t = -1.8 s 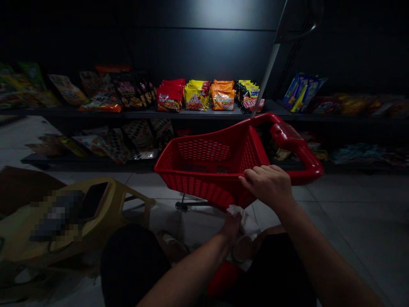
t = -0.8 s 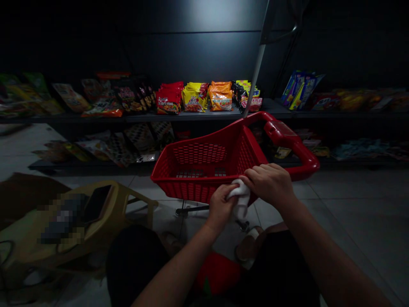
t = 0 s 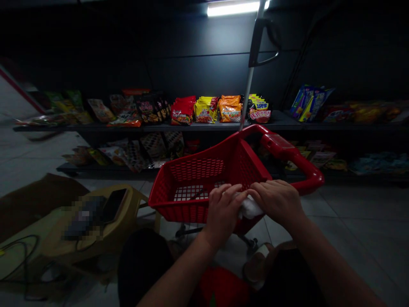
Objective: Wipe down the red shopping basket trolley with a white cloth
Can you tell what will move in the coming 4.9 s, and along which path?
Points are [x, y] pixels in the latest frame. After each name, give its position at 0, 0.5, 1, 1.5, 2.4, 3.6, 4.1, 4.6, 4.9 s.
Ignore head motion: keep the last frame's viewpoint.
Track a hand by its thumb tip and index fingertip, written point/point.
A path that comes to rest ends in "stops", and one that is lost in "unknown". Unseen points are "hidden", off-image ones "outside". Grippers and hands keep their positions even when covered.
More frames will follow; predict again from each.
red shopping basket trolley: [221, 181] [220, 181] [220, 179] [222, 179] [222, 174] [223, 171] [210, 169] stops
white cloth: [250, 206] [183, 214] [243, 202] [204, 205] [244, 196] [238, 199] [205, 199] [208, 205] [208, 208]
left hand: [241, 205]/[250, 194] [174, 214]/[180, 206] [232, 198]/[238, 191] [194, 202]/[203, 195] [237, 197]/[242, 188] [230, 195]/[238, 182] [205, 206]/[199, 188] [206, 212]/[198, 198] [208, 212]/[201, 200]
right hand: [251, 189]/[257, 195] [254, 184]/[265, 191] [257, 180]/[263, 190] [262, 179]/[270, 188] [259, 175]/[266, 185] [279, 174]/[279, 188] [252, 183]/[243, 188] [246, 177]/[240, 189] [241, 177]/[236, 189]

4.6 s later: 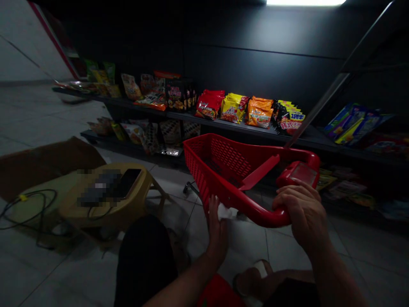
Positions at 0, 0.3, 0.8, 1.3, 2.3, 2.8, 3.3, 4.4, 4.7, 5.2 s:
red shopping basket trolley: [238, 174] [239, 174] [240, 180] [241, 182] [266, 180] [271, 187] [278, 202] [259, 212] [262, 199] [277, 189]
white cloth: [225, 211] [221, 213] [224, 215] [210, 206] [236, 191] [274, 189] [280, 195] [260, 207] [251, 230] [248, 195]
left hand: [221, 218]/[215, 201] [220, 217]/[215, 202] [225, 224]/[219, 203] [212, 210]/[208, 198] [225, 201]/[231, 186] [269, 189]/[284, 192] [269, 194]/[289, 201] [247, 202]/[262, 209] [241, 222]/[254, 233] [243, 195]/[248, 196]
right hand: [291, 199]/[276, 209] [285, 198]/[270, 207] [289, 209]/[273, 214] [287, 219]/[272, 220] [281, 223]/[268, 226] [278, 226]/[266, 232] [292, 264]/[274, 263] [312, 276]/[289, 279] [323, 266]/[298, 268] [301, 231]/[284, 236]

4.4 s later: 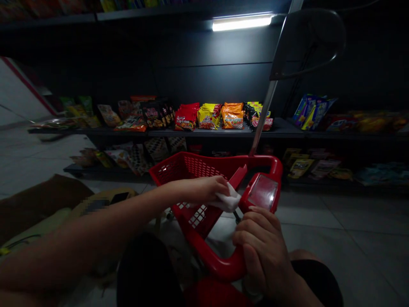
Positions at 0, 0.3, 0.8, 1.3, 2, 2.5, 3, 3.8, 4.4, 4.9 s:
red shopping basket trolley: [214, 203] [218, 192] [230, 182] [222, 177] [222, 179] [221, 182] [230, 179] [224, 183] [214, 183] [213, 178]
white cloth: [228, 200] [218, 221] [211, 192] [214, 222] [184, 184] [192, 211] [214, 221] [237, 222] [206, 214] [154, 176]
left hand: [217, 198]/[230, 202] [209, 216]/[221, 222] [205, 192]/[212, 193] [205, 224]/[212, 216] [180, 192]/[190, 185] [200, 215]/[195, 204] [212, 241]/[216, 218] [243, 234]/[261, 235] [220, 239]/[239, 231] [152, 183]/[156, 173]
right hand: [249, 241]/[237, 250] [259, 232]/[246, 240] [247, 210]/[239, 218] [240, 202]/[233, 211] [223, 206]/[220, 214] [217, 209]/[217, 214] [299, 170]/[284, 171] [290, 189]/[279, 196] [272, 190]/[265, 194] [256, 199]/[253, 199]

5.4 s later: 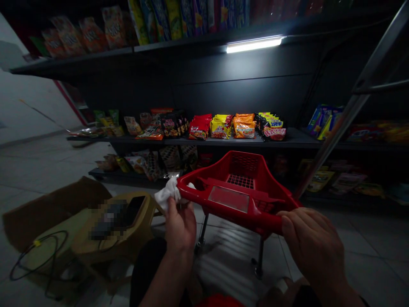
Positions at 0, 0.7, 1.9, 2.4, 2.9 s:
red shopping basket trolley: [238, 188] [238, 187] [224, 188] [230, 185] [225, 187]
white cloth: [169, 193] [198, 183] [251, 234] [258, 240] [211, 209]
left hand: [174, 196]/[177, 185] [182, 189]/[191, 179] [236, 220]/[245, 211] [250, 229]/[256, 218] [211, 213]/[203, 195]
right hand: [284, 221]/[280, 219] [293, 223]/[286, 219] [278, 221]/[269, 208] [280, 215]/[280, 190] [275, 213]/[273, 215]

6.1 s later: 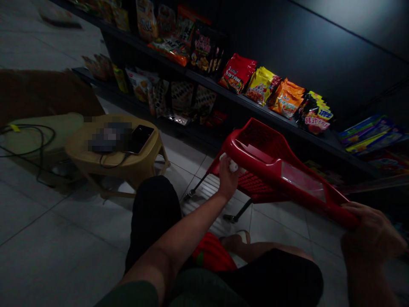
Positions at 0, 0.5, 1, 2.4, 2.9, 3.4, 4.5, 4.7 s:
red shopping basket trolley: hidden [271, 168] [290, 169] [301, 166] [283, 167] [289, 165] [302, 164] [307, 166]
white cloth: [231, 165] [239, 176] [316, 230] [347, 201] [351, 204] [356, 207] [355, 206] [319, 199]
left hand: [238, 166]/[232, 158] [241, 174]/[237, 170] [310, 246]/[305, 224] unknown

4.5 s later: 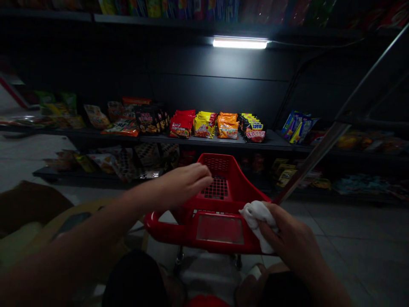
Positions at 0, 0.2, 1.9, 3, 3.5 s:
red shopping basket trolley: [216, 200] [218, 200] hidden [223, 214] hidden
white cloth: [258, 220] [211, 238] [239, 218] [264, 196] hidden
left hand: [213, 181]/[212, 188] [194, 212]/[189, 217] unknown
right hand: [262, 220]/[255, 205] [222, 255]/[210, 238] [239, 225]/[237, 213] [262, 197]/[263, 189] unknown

